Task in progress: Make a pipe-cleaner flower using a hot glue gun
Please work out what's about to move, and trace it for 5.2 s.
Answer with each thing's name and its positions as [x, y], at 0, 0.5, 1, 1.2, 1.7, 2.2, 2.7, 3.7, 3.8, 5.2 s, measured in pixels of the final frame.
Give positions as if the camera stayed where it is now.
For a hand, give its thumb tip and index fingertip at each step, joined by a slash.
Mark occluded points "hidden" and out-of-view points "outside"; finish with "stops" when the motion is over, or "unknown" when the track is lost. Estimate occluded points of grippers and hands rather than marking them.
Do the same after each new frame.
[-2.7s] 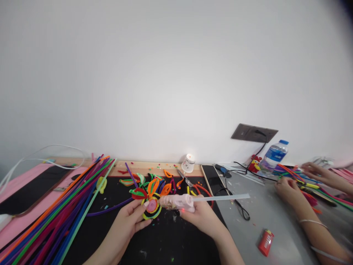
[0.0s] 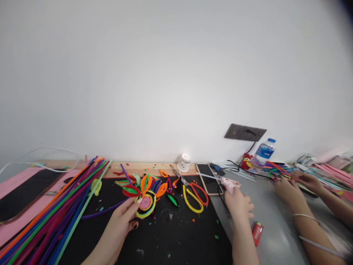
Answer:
multicolored pipe-cleaner flower: [145, 200] [147, 200] [148, 201] [149, 203] [149, 203] [152, 209] [152, 210] stops
black pipe-cleaner petal: hidden [184, 180] [184, 179] [186, 175] [178, 182] [164, 196] stops
left hand: [146, 199]/[146, 198] [148, 199]/[149, 200] [148, 201]/[148, 200] [149, 203]/[148, 202] [151, 201]/[149, 203] [154, 206]/[154, 206] [155, 208]/[154, 209] [153, 209]/[153, 205] [154, 210]/[153, 204] [155, 211]/[154, 214]
right hand: [230, 191]/[235, 188] [191, 180]/[187, 177] [183, 180]/[181, 178] [186, 172]/[186, 170] [175, 185]/[174, 180] [163, 199]/[164, 194] [164, 199]/[165, 196] [165, 201]/[167, 198] stops

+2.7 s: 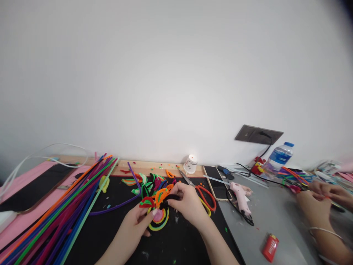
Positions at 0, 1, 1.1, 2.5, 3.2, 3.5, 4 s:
multicolored pipe-cleaner flower: [158, 212] [158, 213] [157, 212] [157, 214] [152, 206] [147, 204] [149, 202]
black pipe-cleaner petal: [170, 199] [170, 199] [171, 199] [170, 200] [163, 194] [158, 190] [159, 188]
left hand: [161, 210]/[160, 211] [159, 211]/[158, 206] [160, 212]/[159, 205] [161, 214]/[159, 216] [153, 201]/[153, 202] [149, 198]/[149, 195] [149, 198]/[147, 197]
right hand: [171, 202]/[171, 198] [171, 203]/[173, 201] [172, 203]/[173, 201] [172, 203]/[171, 201] [183, 180]/[178, 181] [178, 190]/[172, 183] [180, 192]/[171, 190]

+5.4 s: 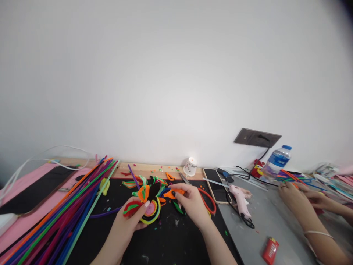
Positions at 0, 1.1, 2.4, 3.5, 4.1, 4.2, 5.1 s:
multicolored pipe-cleaner flower: [148, 206] [152, 210] [155, 210] [155, 213] [153, 214] stops
black pipe-cleaner petal: [154, 191] [158, 196] stops
left hand: [151, 201]/[145, 203] [154, 206]/[146, 210] [155, 205]/[152, 206] [157, 207]/[155, 207] [158, 210]/[154, 206] [158, 210]/[155, 202] [155, 204]/[152, 201]

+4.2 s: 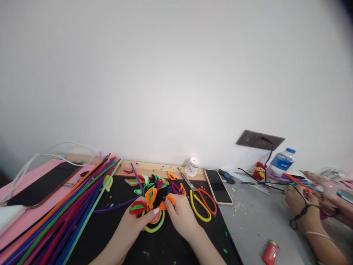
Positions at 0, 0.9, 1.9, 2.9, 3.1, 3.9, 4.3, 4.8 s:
left hand: [160, 208]/[156, 200] [157, 202]/[154, 199] [155, 200]/[152, 198] [158, 204]/[156, 199] [158, 204]/[157, 198] [160, 204]/[158, 200] stops

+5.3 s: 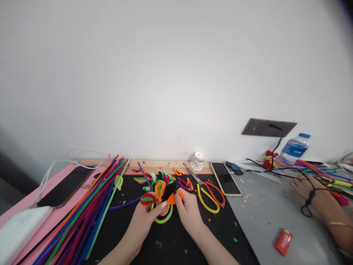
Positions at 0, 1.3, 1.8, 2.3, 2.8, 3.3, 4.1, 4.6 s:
pink hot glue gun: hidden [270, 198] [265, 196] [262, 194] [223, 192] [195, 203] [193, 204] [192, 204]
black pipe-cleaner petal: [169, 190] [161, 184] [162, 185] [162, 185] [164, 187] stops
orange pipe-cleaner petal: [175, 197] [169, 190] [170, 191] [170, 191] [173, 192] stops
left hand: [167, 202]/[165, 196] [164, 194]/[159, 198] [164, 195]/[161, 200] [164, 196]/[160, 201] stops
right hand: [177, 193]/[182, 204] [225, 180]/[221, 171] unknown

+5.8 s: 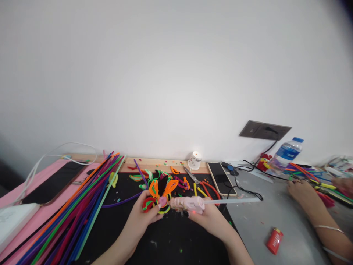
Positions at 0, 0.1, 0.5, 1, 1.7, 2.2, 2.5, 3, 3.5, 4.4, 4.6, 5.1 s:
pink hot glue gun: [190, 204] [190, 204] [191, 203] [192, 202] [191, 202] [190, 203] [189, 204] [196, 202] [223, 201] [260, 200] [260, 199] [265, 200]
right hand: [190, 214]/[180, 206] [190, 213]/[180, 207] [190, 211]/[181, 204] [191, 209]/[178, 200] [190, 212]/[180, 206] [191, 213]/[179, 203] [191, 212]/[189, 216] [197, 210]/[198, 213] unknown

